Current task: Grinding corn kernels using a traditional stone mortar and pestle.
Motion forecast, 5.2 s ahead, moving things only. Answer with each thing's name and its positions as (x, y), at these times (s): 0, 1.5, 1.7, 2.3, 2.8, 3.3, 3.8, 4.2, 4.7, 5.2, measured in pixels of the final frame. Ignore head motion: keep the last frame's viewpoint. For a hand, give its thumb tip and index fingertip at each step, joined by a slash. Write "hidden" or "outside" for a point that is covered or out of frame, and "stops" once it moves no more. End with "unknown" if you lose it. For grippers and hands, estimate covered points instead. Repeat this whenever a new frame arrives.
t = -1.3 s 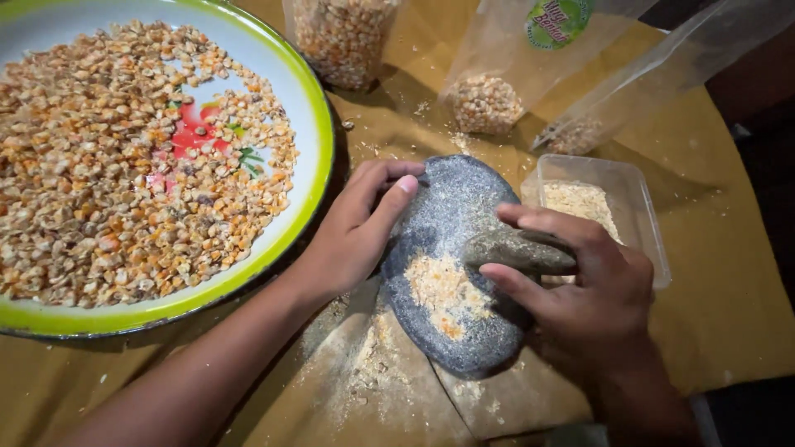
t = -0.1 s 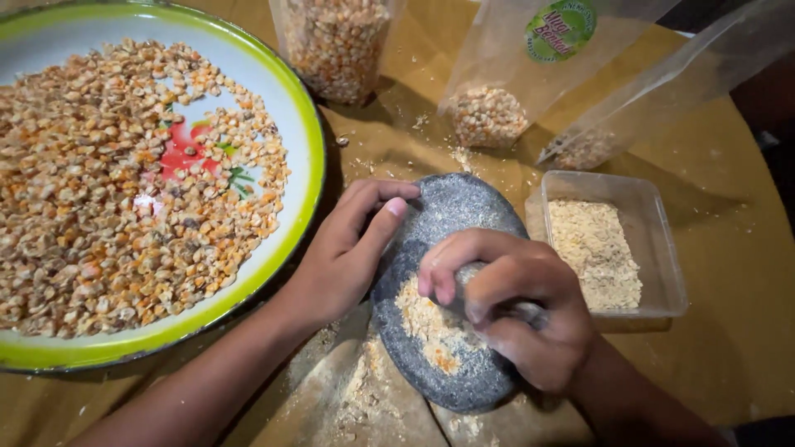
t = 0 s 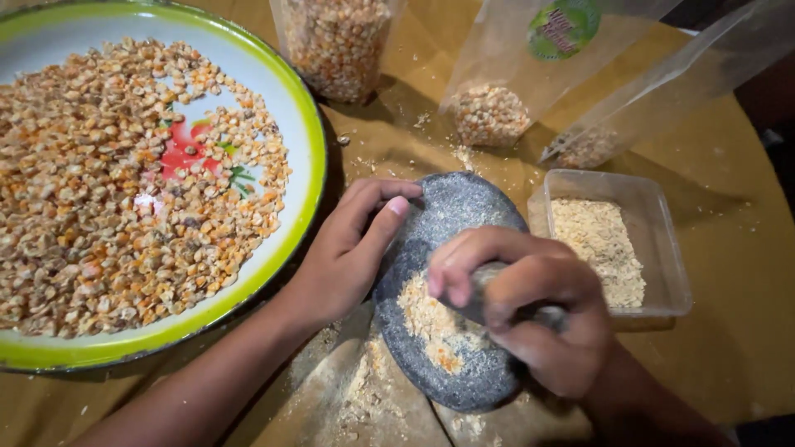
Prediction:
dark grey stone pestle: (503, 298) (505, 281) (509, 283) (543, 302) (528, 310) (565, 343) (544, 334) (490, 309) (478, 298) (502, 285)
left hand: (399, 204)/(421, 196) (399, 213)/(424, 195) (402, 214)/(426, 195) (401, 213)/(425, 195) (411, 209)/(430, 193) (409, 193)/(421, 174) (415, 171)/(435, 168) stops
right hand: (479, 317)/(492, 327) (500, 303)/(505, 302) (494, 299)/(504, 306) (526, 321)/(534, 332) (504, 312)/(508, 326) (526, 350)/(537, 381) (518, 339)/(524, 375) (470, 315)/(472, 336) (456, 302)/(462, 321) (482, 303)/(489, 307)

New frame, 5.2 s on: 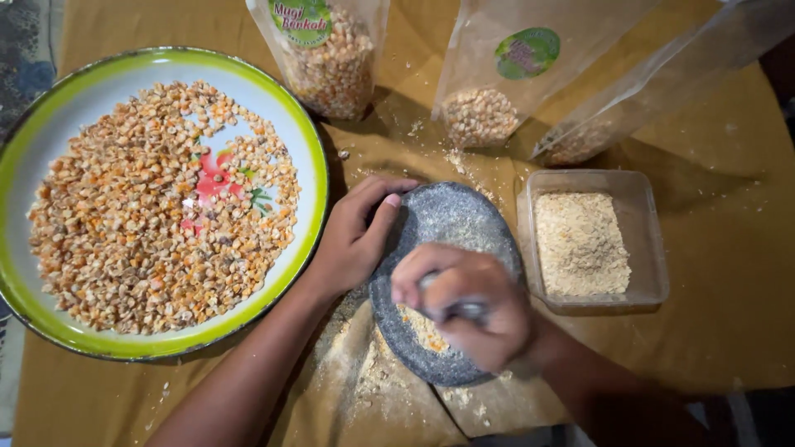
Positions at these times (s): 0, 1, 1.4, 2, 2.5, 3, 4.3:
dark grey stone pestle: (452, 300) (476, 282) (476, 250) (486, 298) (482, 318) (471, 320) (438, 319)
right hand: (440, 313)/(437, 321) (454, 301)/(458, 302) (462, 258)/(457, 263) (476, 303)/(470, 300) (468, 317)/(463, 321) (460, 318)/(453, 328) (420, 318)/(413, 322)

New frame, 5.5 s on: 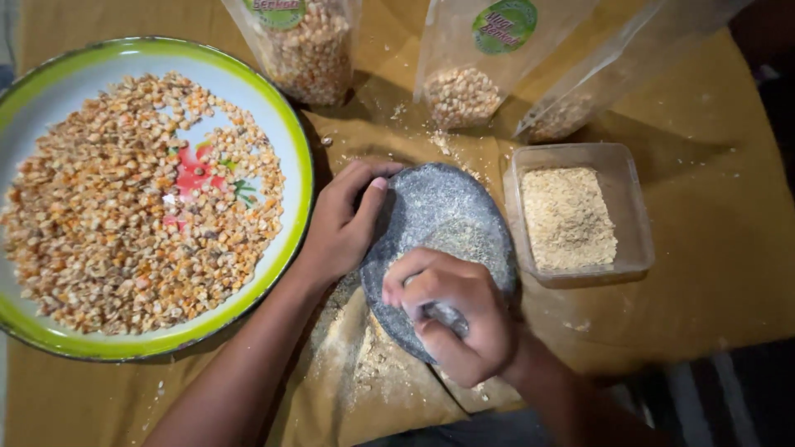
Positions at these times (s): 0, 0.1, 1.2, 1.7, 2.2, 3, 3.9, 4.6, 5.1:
dark grey stone pestle: (440, 313) (444, 314) (450, 256) (446, 259) (450, 266) (422, 270) (418, 239) (416, 259) (409, 228)
left hand: (382, 179)/(401, 171) (382, 179)/(401, 171) (382, 180)/(401, 171) (381, 179)/(400, 171) (384, 181)/(405, 168) (381, 177)/(402, 169) (373, 177)/(402, 171) (369, 177)/(400, 169) (368, 172)/(402, 164)
right hand: (424, 319)/(417, 320) (426, 312)/(427, 320) (442, 258)/(426, 254) (431, 278)/(419, 273) (438, 265)/(425, 267) (413, 275)/(396, 269) (415, 201)/(411, 201) (399, 254)/(394, 259) (391, 231)/(380, 234)

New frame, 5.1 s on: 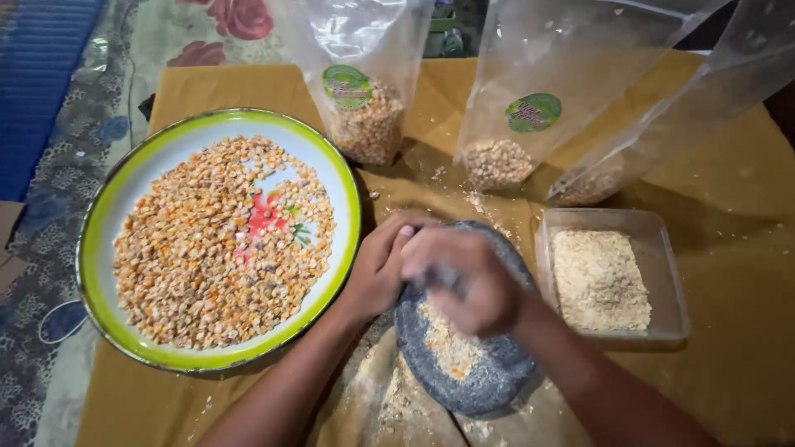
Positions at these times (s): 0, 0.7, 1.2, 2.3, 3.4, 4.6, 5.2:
dark grey stone pestle: (441, 279) (476, 277) (478, 268) (500, 260) (500, 260) (508, 261) (505, 256)
left hand: (408, 227)/(439, 222) (404, 270)/(416, 236) (338, 233)/(315, 226) (327, 253)/(320, 252) (295, 274)/(293, 269) (445, 278)/(473, 270) (454, 323)/(467, 311)
right hand: (425, 281)/(415, 282) (464, 283)/(454, 285) (470, 270)/(456, 266) (484, 239)/(483, 240) (480, 237)/(481, 240) (493, 224)/(490, 233) (500, 218)/(499, 226)

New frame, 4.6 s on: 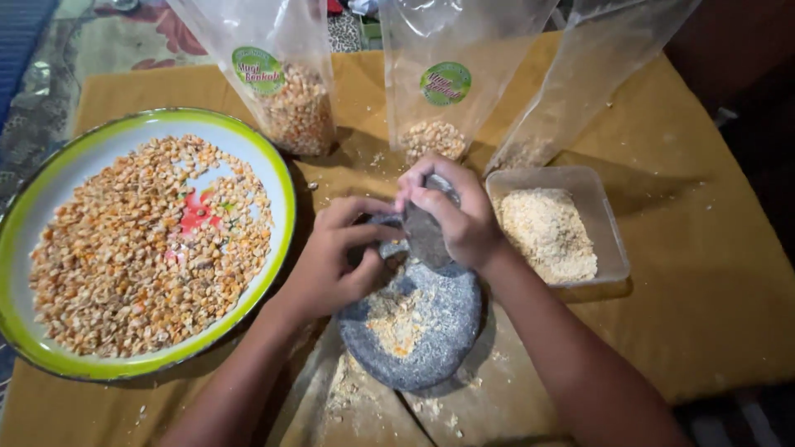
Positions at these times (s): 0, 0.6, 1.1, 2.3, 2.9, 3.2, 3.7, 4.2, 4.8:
dark grey stone pestle: (430, 226) (427, 221) (428, 219) (393, 207) (386, 209) (385, 209) (378, 211) stops
left hand: (377, 253)/(404, 242) (387, 296)/(402, 284) (387, 292)/(392, 294) (381, 352)/(397, 290) (379, 343)/(392, 287) stops
right hand: (411, 189)/(411, 200) (417, 183)/(419, 193) (412, 188)/(415, 195) (383, 183)/(383, 186) (381, 190)/(381, 195) (382, 187)/(384, 195) (370, 191)/(375, 203) (374, 188)/(387, 198) (375, 187)/(389, 195)

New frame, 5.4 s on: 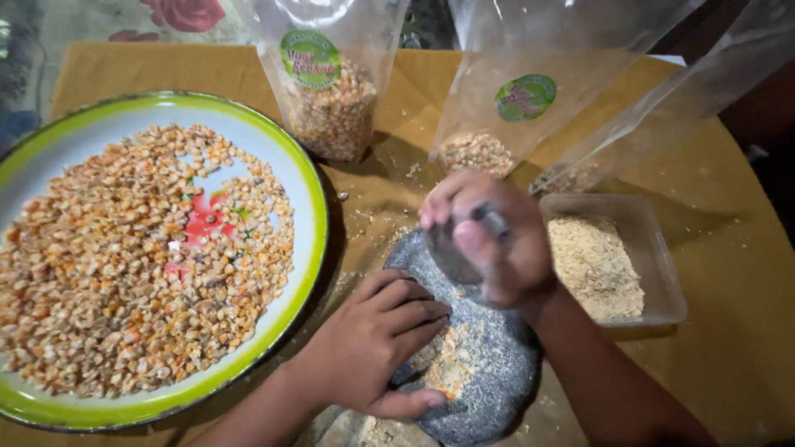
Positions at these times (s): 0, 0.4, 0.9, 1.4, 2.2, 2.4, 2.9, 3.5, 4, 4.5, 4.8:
dark grey stone pestle: (462, 243) (462, 246) (458, 244) (454, 252) (460, 243) (455, 248) (463, 257) (502, 275) (472, 276) (489, 263) (485, 266)
left hand: (449, 399)/(449, 324) (447, 399)/(447, 324) (447, 401)/(447, 323) (445, 402)/(446, 324) (443, 422)/(444, 310) (444, 421)/(440, 313) (444, 419)/(439, 312) (439, 396)/(450, 326) (438, 390)/(439, 338) (436, 386)/(448, 329) (438, 382)/(443, 335)
right hand: (461, 224)/(455, 234) (460, 226)/(452, 233) (462, 233)/(453, 242) (443, 246)/(439, 249) (452, 233)/(449, 235) (444, 244)/(437, 242) (472, 256)/(455, 251) (537, 290)/(503, 281) (480, 270)/(472, 267) (541, 237)/(501, 242) (531, 245)/(491, 248)

